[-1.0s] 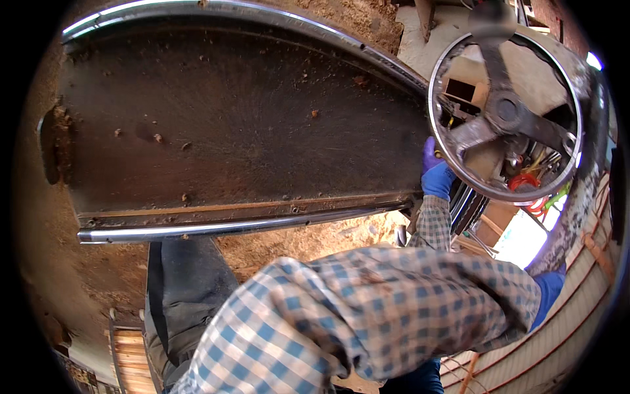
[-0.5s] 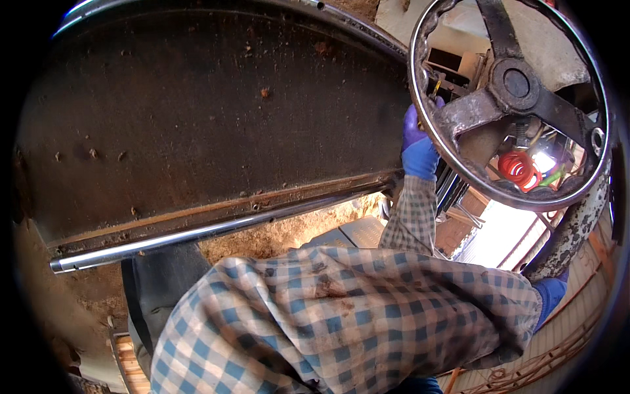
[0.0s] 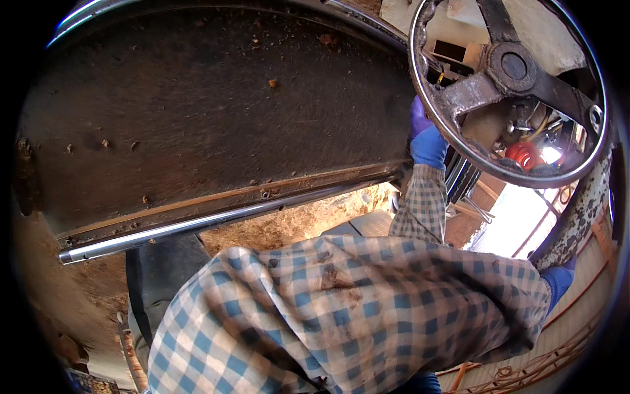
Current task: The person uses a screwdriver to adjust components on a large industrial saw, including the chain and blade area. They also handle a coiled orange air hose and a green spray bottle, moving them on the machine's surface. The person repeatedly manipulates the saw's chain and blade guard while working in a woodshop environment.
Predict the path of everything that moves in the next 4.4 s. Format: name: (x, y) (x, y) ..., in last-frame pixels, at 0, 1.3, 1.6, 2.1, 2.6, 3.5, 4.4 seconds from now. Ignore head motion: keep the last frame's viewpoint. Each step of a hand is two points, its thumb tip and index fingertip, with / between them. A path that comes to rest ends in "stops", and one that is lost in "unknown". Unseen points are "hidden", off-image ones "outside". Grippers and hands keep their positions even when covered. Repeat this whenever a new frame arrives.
black and yellow screwdriver: (438, 85) (456, 327) (478, 348) outside outside (494, 288) (490, 262)
sliding metal saw carriage with handlebar and handwheel: (522, 148) (540, 199) (569, 235) hidden hidden (571, 182) (560, 186)
left hand: (531, 288)/(537, 275) (486, 289)/(478, 274) (476, 351)/(479, 337) unknown
right hand: (420, 98)/(425, 88) (461, 316)/(471, 318) (478, 342)/(489, 343) outside outside (495, 286)/(495, 291) (492, 258)/(489, 263)

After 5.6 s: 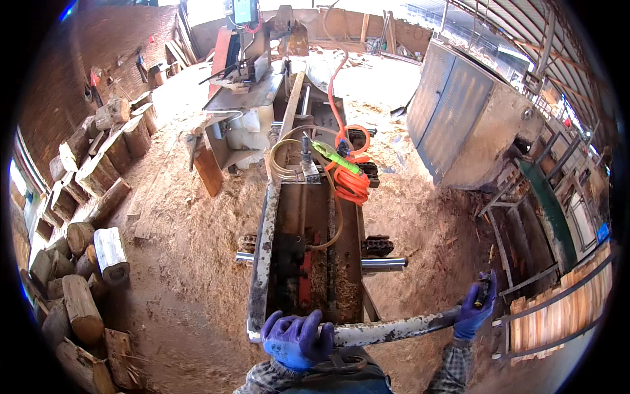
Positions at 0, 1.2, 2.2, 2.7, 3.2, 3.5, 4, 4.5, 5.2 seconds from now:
black and yellow screwdriver: (483, 288) (467, 178) (399, 251) (362, 209) (340, 176) (322, 150) (313, 127) (322, 127) (320, 132)
sliding metal saw carriage with handlebar and handwheel: (305, 236) (312, 144) (308, 78) (313, 70) (317, 64) (316, 59) (320, 53) (323, 55) (316, 61)
left hand: (326, 326)/(319, 314) (338, 170)/(327, 166) (326, 108)/(323, 101) (327, 90)/(320, 88) (327, 77)/(319, 76) (328, 70)/(322, 67) (324, 62)/(319, 58) (322, 61)/(317, 57) (325, 77)/(317, 73)
right hand: (477, 286)/(492, 272) (458, 175)/(470, 173) (393, 245)/(399, 247) (355, 206)/(366, 206) (334, 174)/(345, 173) (315, 151)/(325, 148) (307, 128)/(315, 124) (316, 128)/(325, 125) (312, 132)/(323, 131)

